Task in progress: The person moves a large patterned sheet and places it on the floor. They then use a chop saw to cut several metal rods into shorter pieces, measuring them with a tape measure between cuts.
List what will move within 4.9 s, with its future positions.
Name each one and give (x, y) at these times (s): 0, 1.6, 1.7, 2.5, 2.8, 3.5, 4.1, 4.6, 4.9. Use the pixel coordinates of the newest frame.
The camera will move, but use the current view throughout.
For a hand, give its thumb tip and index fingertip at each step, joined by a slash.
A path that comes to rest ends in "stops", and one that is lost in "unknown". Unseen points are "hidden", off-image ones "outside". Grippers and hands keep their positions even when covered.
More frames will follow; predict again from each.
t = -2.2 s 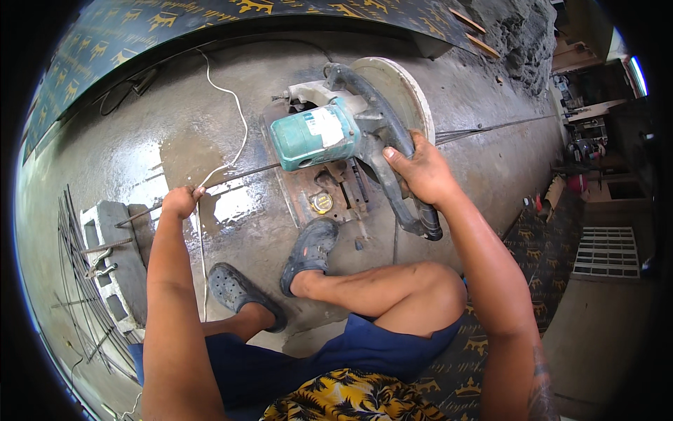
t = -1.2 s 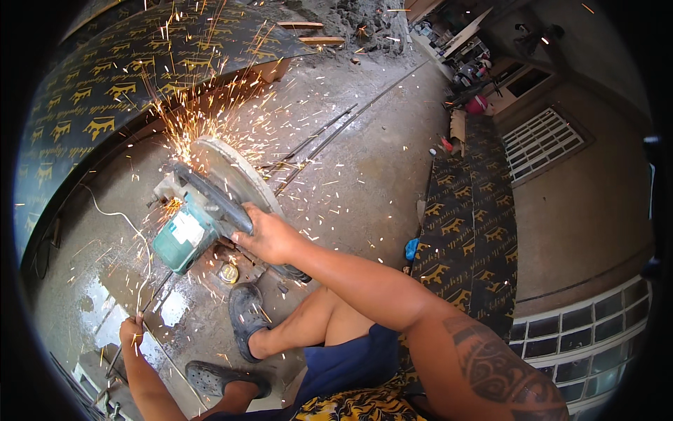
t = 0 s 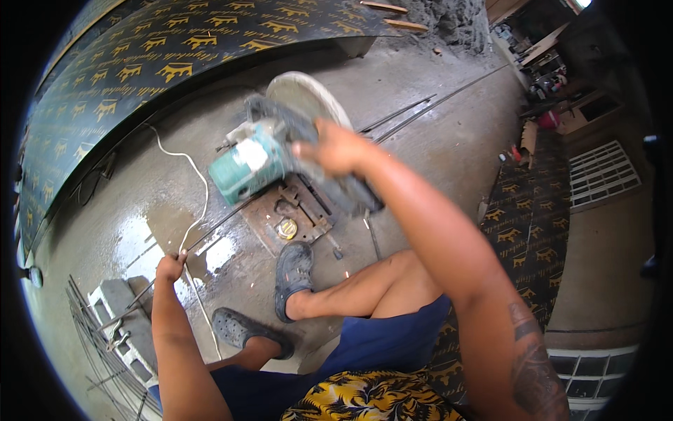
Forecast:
teal chop saw: (279, 153) (282, 130) stops
short steel rod: (374, 240) (393, 256) (384, 256) (357, 181) (369, 205) (360, 214) (379, 229) (384, 240) (384, 240)
steel rebar rod: (397, 114) (397, 114) (397, 114) (397, 114) (397, 114) (397, 114) (397, 114) (356, 177) (322, 181)
left hand: (184, 252)/(178, 261) (130, 408)/(125, 416) (127, 405)/(121, 413) (106, 374)/(99, 365) (92, 362)/(82, 351) (116, 348)/(104, 334) (268, 334)/(259, 315) (318, 241)/(295, 243) (270, 233)/(254, 247)
right hand: (293, 151)/(310, 137) (396, 263)/(400, 261) (387, 272)/(392, 270) (361, 209)/(362, 206) (377, 233)/(378, 230) (356, 216)/(361, 221) (372, 224)/(372, 230) (271, 282)/(272, 285) (299, 271)/(294, 278)

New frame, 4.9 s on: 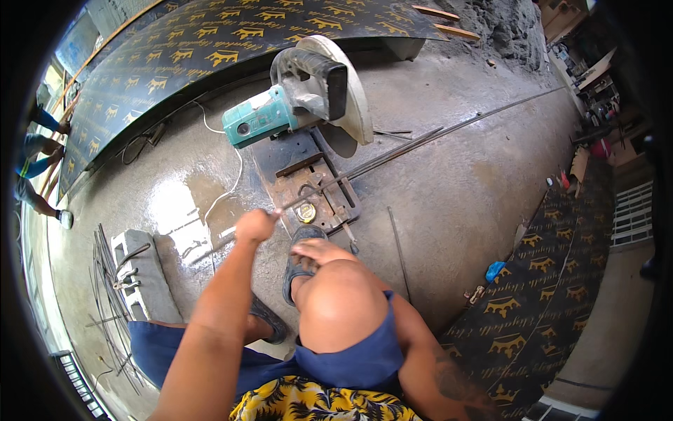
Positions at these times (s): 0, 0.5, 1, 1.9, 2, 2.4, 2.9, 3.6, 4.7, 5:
teal chop saw: (297, 108) (297, 108) (303, 97) (308, 108) (308, 109) (307, 116) (289, 131) (298, 132) (295, 84) (311, 85)
steel rebar rod: (352, 172) (270, 189) (262, 193) (242, 194) (243, 196) (241, 194) (219, 203) (226, 196) (229, 188) (190, 196)
left hand: (286, 209)/(270, 221) (234, 210)/(224, 222) (219, 222)/(211, 227) (200, 225)/(193, 231) (200, 225)/(193, 230) (199, 225)/(192, 230) (197, 226)/(192, 232) (192, 213)/(186, 219) (191, 213)/(183, 225) (176, 202)/(165, 219)
right hand: (303, 249)/(299, 256) (409, 195)/(407, 203) (298, 64)/(318, 73) (325, 113)/(329, 115) (324, 114)/(331, 115) (325, 124)/(333, 128) (323, 150)/(326, 149) (315, 149)/(329, 151) (284, 57)/(293, 60) (325, 53)/(333, 60)

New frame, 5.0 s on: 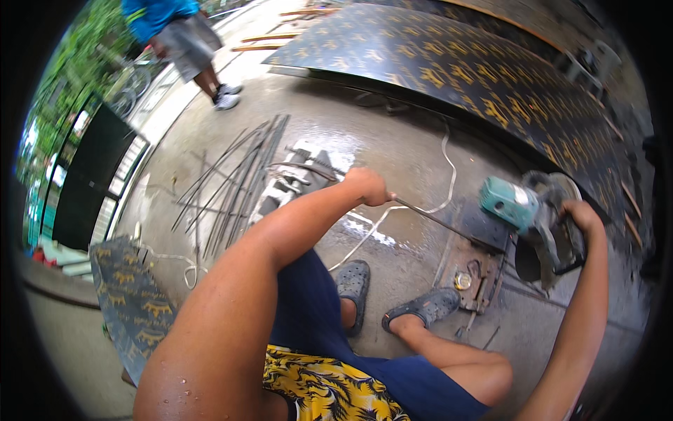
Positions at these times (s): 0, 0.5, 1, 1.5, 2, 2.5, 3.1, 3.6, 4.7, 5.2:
teal chop saw: (534, 213) (542, 220) (530, 237) stops
short steel rod: (491, 338) (491, 338) (491, 338) (491, 338) (471, 351) (489, 328) (482, 342) (475, 353) stops
steel rebar rod: (405, 204) (219, 263) (229, 217) hidden hidden hidden hidden hidden hidden hidden
left hand: (390, 196)/(364, 193) (237, 248)/(228, 262) (195, 205)/(175, 211) (281, 159)/(275, 147) (325, 184)/(333, 161) (316, 188)/(312, 183) (283, 200)/(281, 191) (294, 201)/(287, 197) (326, 204)/(320, 202) (314, 203)/(308, 201)
right hand: (562, 208)/(560, 216) (579, 213)/(595, 190) (408, 366)/(413, 343) (529, 390)/(535, 381) (449, 365)/(453, 366) (477, 332)/(485, 326) (490, 283)/(490, 274) (513, 305)/(515, 298) (501, 297)/(502, 290) (495, 298)/(496, 288)

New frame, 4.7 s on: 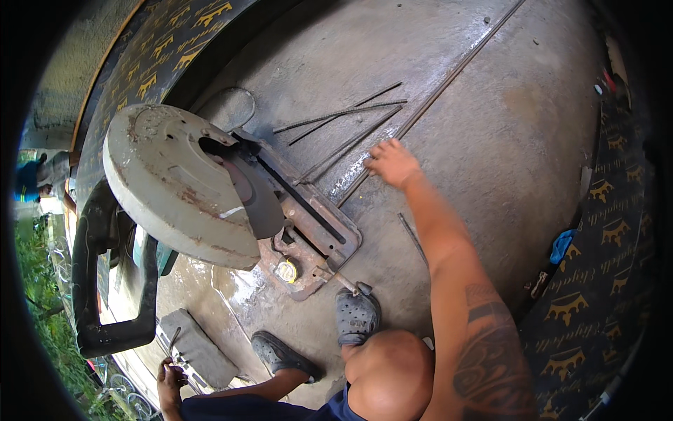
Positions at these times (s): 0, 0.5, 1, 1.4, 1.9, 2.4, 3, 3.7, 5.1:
long steel rebar rod: (440, 89) (454, 69) (459, 71) (493, 81) (538, 95) (433, 188) (269, 214) (276, 211) (356, 126)
long thin steel rod: (443, 92) (459, 71) (462, 74) (486, 92) stops
short rebar offcut: (357, 143) (357, 143) (357, 143) (357, 143) (357, 143) (357, 143) hidden hidden (362, 175)
left hand: (167, 365)/(171, 361) (171, 366)/(175, 361) (182, 372)/(181, 363) (186, 371)/(185, 361) (224, 376)/(223, 355) (300, 301)/(291, 304) (221, 280)/(222, 281) (227, 286)/(225, 289) (210, 294)/(209, 297)
right hand: (373, 173)/(367, 164) (369, 184)/(357, 174) (383, 172)/(375, 162) (419, 198)/(413, 188) (366, 269)/(363, 259) (239, 352)/(236, 342) (262, 357)/(252, 349) (272, 372)/(270, 358) (374, 176)/(375, 165)

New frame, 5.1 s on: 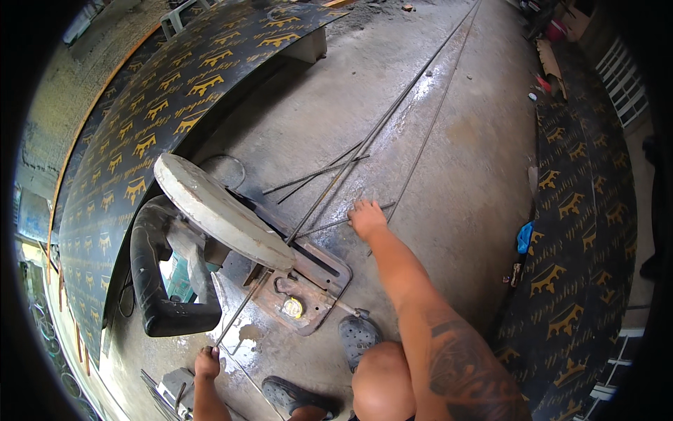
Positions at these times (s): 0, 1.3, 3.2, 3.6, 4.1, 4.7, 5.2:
teal chop saw: (205, 242) (205, 242) (201, 233) (210, 228) (220, 219) (244, 241) (257, 246)
long steel rebar rod: (334, 181) (241, 311) (249, 298) (247, 292) (237, 319) stops
left hand: (215, 347)/(213, 351) (214, 391)/(208, 384) (234, 339)/(222, 330) (231, 328)/(230, 330) (228, 343)/(225, 344) (226, 350)/(223, 352) (222, 350)/(220, 352)
right hand: (354, 222)/(353, 213) (449, 316)/(456, 309) (159, 238)/(174, 198) (164, 226)/(186, 203) (178, 213)/(191, 178) (216, 260)/(234, 214) (258, 282)/(272, 229)

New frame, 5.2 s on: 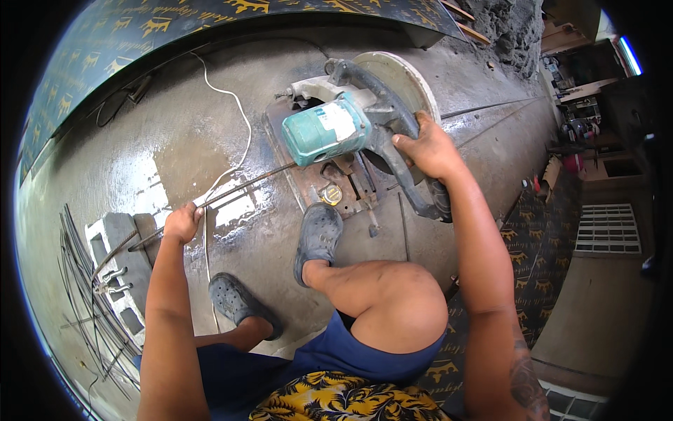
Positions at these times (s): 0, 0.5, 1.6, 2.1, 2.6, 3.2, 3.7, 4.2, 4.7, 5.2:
teal chop saw: (366, 121) (362, 125) (360, 128) (357, 126) (367, 84) (370, 74) stops
yellow tape measure: (331, 195) (331, 195) (331, 195) (331, 195) (331, 195) (331, 195) (330, 187) (297, 209) (274, 224) (227, 242)
long steel rebar rod: (252, 181) (246, 181) (236, 184) (238, 183) (228, 187) (216, 214) (219, 227) (211, 233) (151, 327) (151, 327)
left hand: (201, 210)/(192, 213) (198, 207)/(191, 212) (195, 204)/(188, 210) (197, 205)/(190, 209) (196, 209)/(185, 218) (194, 239)/(192, 238) (192, 254)/(187, 252) (217, 225)/(209, 218) (249, 237)/(233, 207) (128, 258)/(141, 268)
right hand: (396, 139)/(418, 117) (396, 143)/(417, 121) (396, 146)/(412, 125) (391, 147)/(407, 128) (381, 47)/(382, 50) (329, 211)/(332, 197) (324, 195)/(332, 173) (300, 226)/(296, 194) (263, 231)/(241, 201) (244, 259)/(215, 216)

